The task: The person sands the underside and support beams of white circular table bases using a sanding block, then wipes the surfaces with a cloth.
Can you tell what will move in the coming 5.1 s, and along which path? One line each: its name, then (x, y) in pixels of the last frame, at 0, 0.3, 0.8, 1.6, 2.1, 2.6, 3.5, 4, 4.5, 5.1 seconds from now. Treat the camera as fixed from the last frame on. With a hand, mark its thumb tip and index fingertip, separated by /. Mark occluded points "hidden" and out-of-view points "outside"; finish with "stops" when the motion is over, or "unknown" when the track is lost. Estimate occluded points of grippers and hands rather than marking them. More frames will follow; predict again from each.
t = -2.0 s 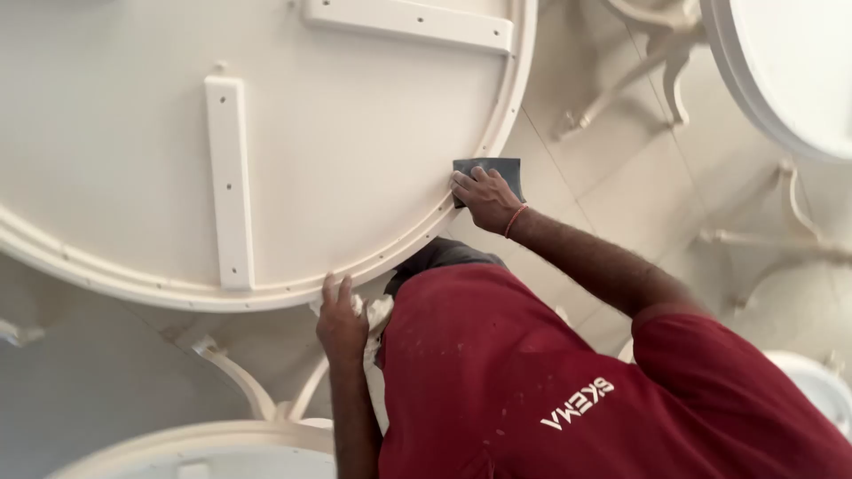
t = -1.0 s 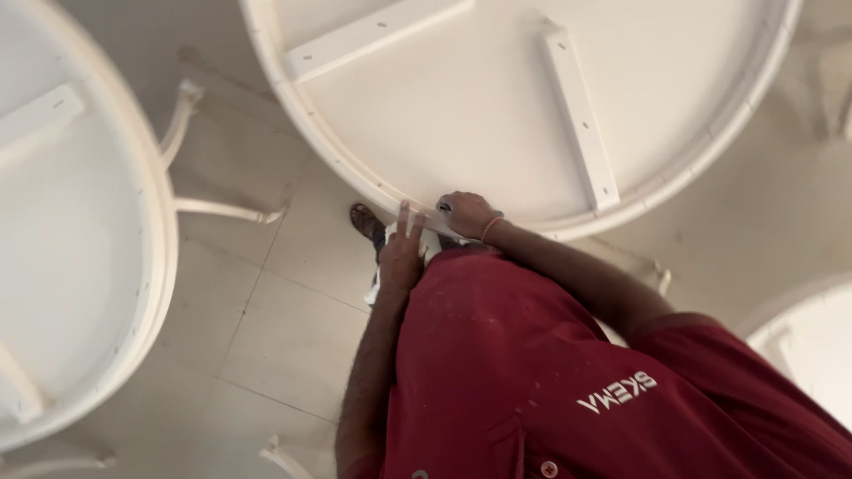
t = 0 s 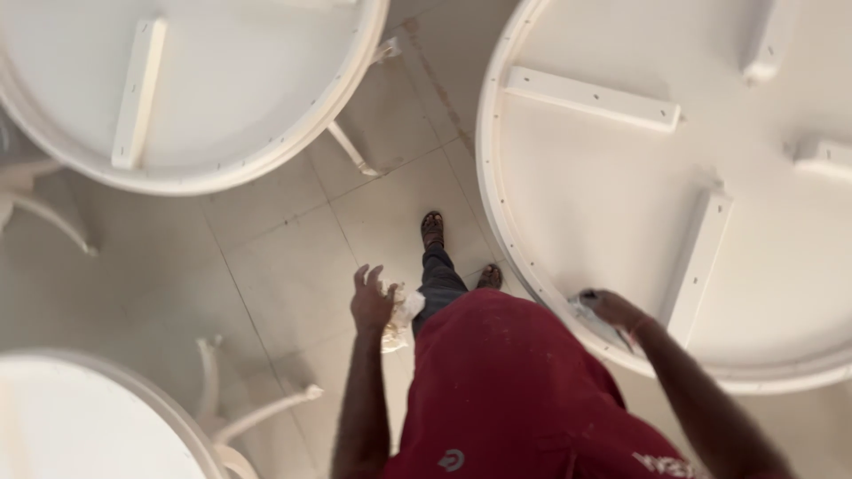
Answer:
dark grey sandpaper sheet: (591, 313) (584, 251) (609, 293) (537, 118) (536, 137) (556, 127) (681, 185) (693, 181) (659, 175) (695, 165)
white wiping cloth: (398, 314) (407, 307) (416, 283) (428, 181) (450, 117) (464, 182) (475, 203) stops
left hand: (390, 284)/(375, 267) (406, 278)/(391, 259) (414, 266)/(401, 246) (447, 168)/(445, 145) (476, 149)/(495, 114) (485, 174)/(485, 124) (496, 178)/(476, 146) stops
right hand: (572, 293)/(565, 296) (587, 248)/(591, 230) (579, 308)/(566, 279) (498, 129)/(502, 100) (500, 152)/(502, 123) (521, 135)/(525, 106) (659, 157)/(683, 138) (663, 151)/(689, 133) (617, 166)/(634, 141) (660, 146)/(677, 123)

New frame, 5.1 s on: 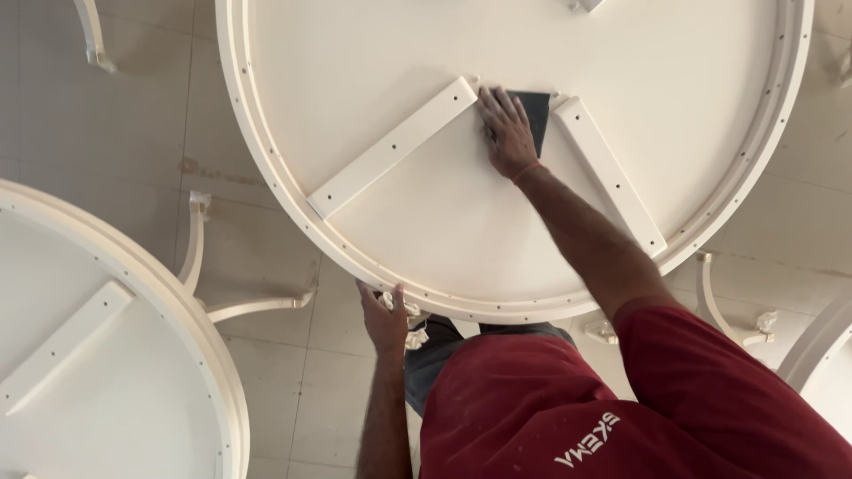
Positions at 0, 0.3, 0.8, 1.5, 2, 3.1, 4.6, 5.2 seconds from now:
dark grey sandpaper sheet: (526, 117) (531, 99) (531, 74) (537, 153) (604, 255) (443, 231) (403, 240) (443, 265)
white wiping cloth: (410, 319) (409, 321) (410, 322) (412, 322) (412, 323) (408, 321) (417, 328) (422, 333)
right hand: (485, 127)/(476, 99) (490, 100)/(482, 79) (495, 77)/(488, 45) (505, 149)/(517, 113) (569, 240)/(588, 213) (429, 263)/(398, 246) (374, 257)/(361, 248) (421, 254)/(422, 253)

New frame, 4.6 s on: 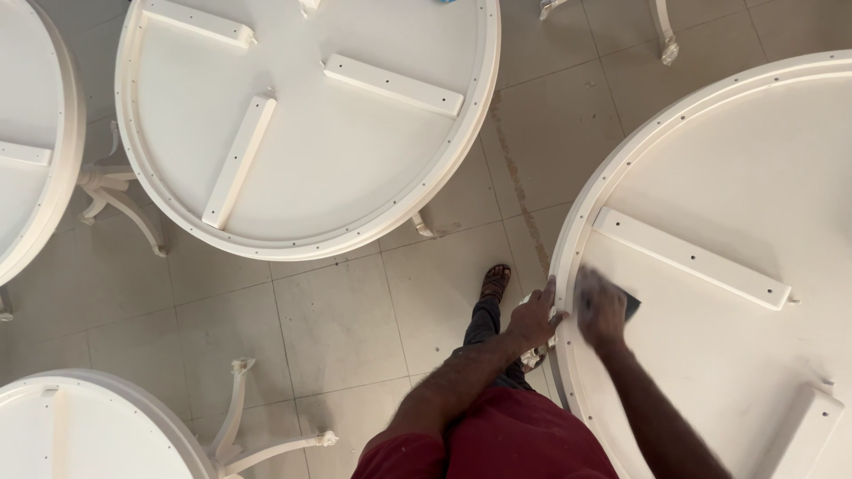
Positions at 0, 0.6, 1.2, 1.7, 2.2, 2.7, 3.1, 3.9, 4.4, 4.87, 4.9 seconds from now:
dark grey sandpaper sheet: (614, 302) (594, 347) (608, 415) (595, 275) (603, 263) (603, 356) (654, 472) (658, 460) (632, 440) (607, 363) (605, 354)
white wiping cloth: (535, 351) (533, 358) (528, 356) (531, 356) (530, 360) (531, 360) (524, 318) (526, 350) (524, 350) (482, 329) (475, 320)
left hand: (567, 317)/(550, 276) (563, 316)/(550, 278) (561, 315)/(547, 279) (562, 316)/(550, 279) (561, 320)/(550, 284) (561, 321)/(551, 286) (566, 342)/(575, 311) (548, 387)/(577, 372) (541, 387)/(571, 371) (484, 322)/(483, 300) (476, 312)/(473, 290)
right hand: (581, 283)/(580, 269) (599, 323)/(587, 322) (611, 390)/(599, 396) (607, 250)/(596, 247) (619, 236)/(610, 235) (603, 333)/(593, 329) (688, 458)/(684, 432) (623, 466)/(620, 438) (595, 468)/(597, 427) (582, 380)/(568, 350) (585, 375)/(567, 345)

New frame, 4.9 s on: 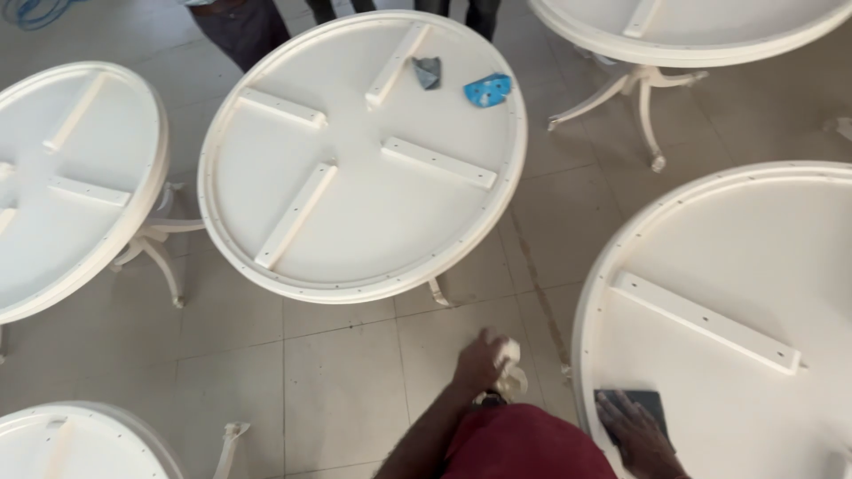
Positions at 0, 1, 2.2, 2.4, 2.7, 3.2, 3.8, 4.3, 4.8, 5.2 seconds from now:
dark grey sandpaper sheet: (634, 414) (627, 333) (627, 313) (629, 314) (630, 312) (627, 311) (628, 314) (628, 350) (629, 331) (630, 315)
white wiping cloth: (509, 367) (409, 236) (412, 256) (405, 255) (402, 219) (418, 228) (412, 239) (399, 267) (385, 281) (392, 306)
left hand: (509, 359)/(506, 338) (427, 283)/(406, 253) (411, 276)/(411, 265) (373, 229)/(365, 221) (379, 220)/(375, 197) (428, 252)/(415, 243) (411, 259)/(419, 235) (412, 266)/(414, 262) (401, 280)/(400, 274) (407, 305)/(406, 299)
right hand: (615, 436)/(595, 404) (600, 335)/(596, 307) (597, 314)/(600, 291) (600, 312)/(603, 291) (599, 314)/(602, 291) (597, 312)/(600, 289) (597, 323)/(596, 298) (598, 354)/(597, 331) unknown

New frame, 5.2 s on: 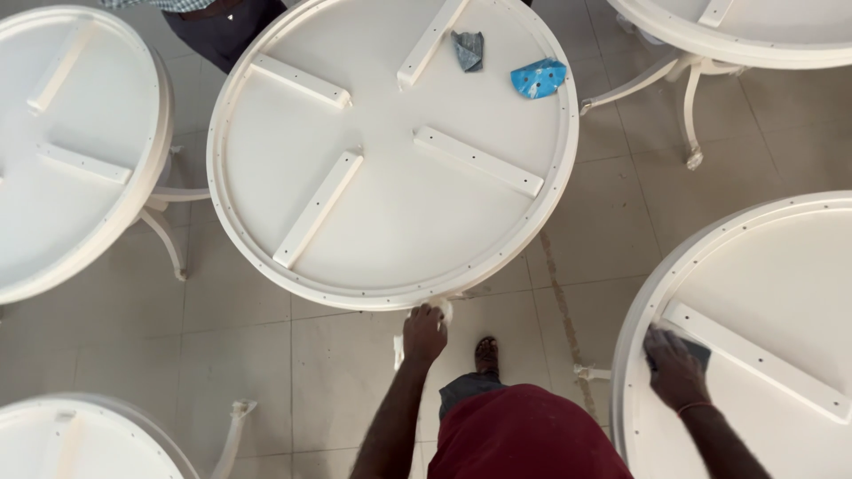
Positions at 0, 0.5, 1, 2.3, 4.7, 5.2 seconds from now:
dark grey sandpaper sheet: (683, 354) outside outside outside hidden hidden
white wiping cloth: (425, 323) (430, 447) outside outside outside outside
left hand: (441, 323)/(439, 316) (430, 431)/(421, 427) (453, 467)/(445, 460) (458, 467)/(450, 465) (470, 471)/(461, 466) (468, 475)/(458, 468)
right hand: (653, 357)/(645, 337) outside outside outside unknown

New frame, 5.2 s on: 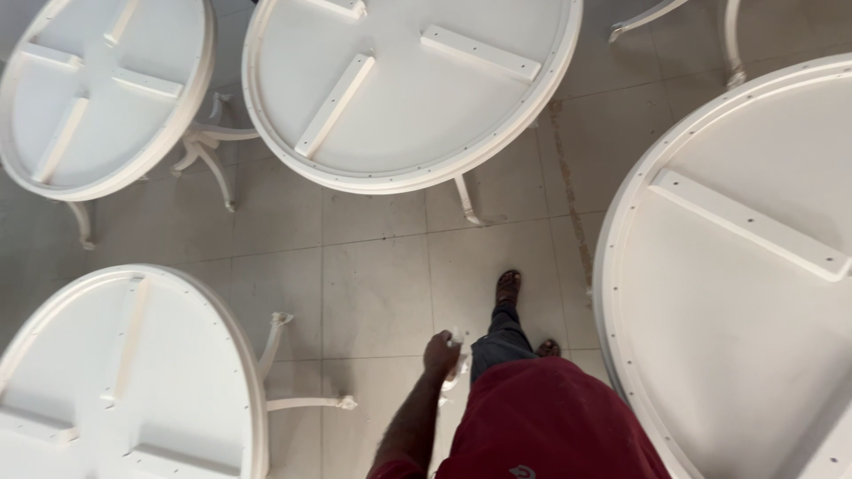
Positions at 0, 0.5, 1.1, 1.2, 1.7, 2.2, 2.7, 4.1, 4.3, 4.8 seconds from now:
dark grey sandpaper sheet: hidden hidden hidden hidden (657, 391) (636, 301) (641, 232) (632, 331) (635, 369) (697, 367)
white wiping cloth: (457, 357) (451, 366) (453, 371) (451, 372) (455, 367) (447, 345) (440, 284) (440, 253) (441, 260) (443, 308)
left hand: (460, 342)/(452, 338) (457, 347)/(450, 344) (457, 352)/(450, 348) (454, 352)/(448, 349) (456, 348)/(451, 345) (449, 324)/(443, 323) (443, 259)/(437, 258) (446, 237)/(440, 235) (447, 244)/(441, 241) (447, 287)/(440, 285)

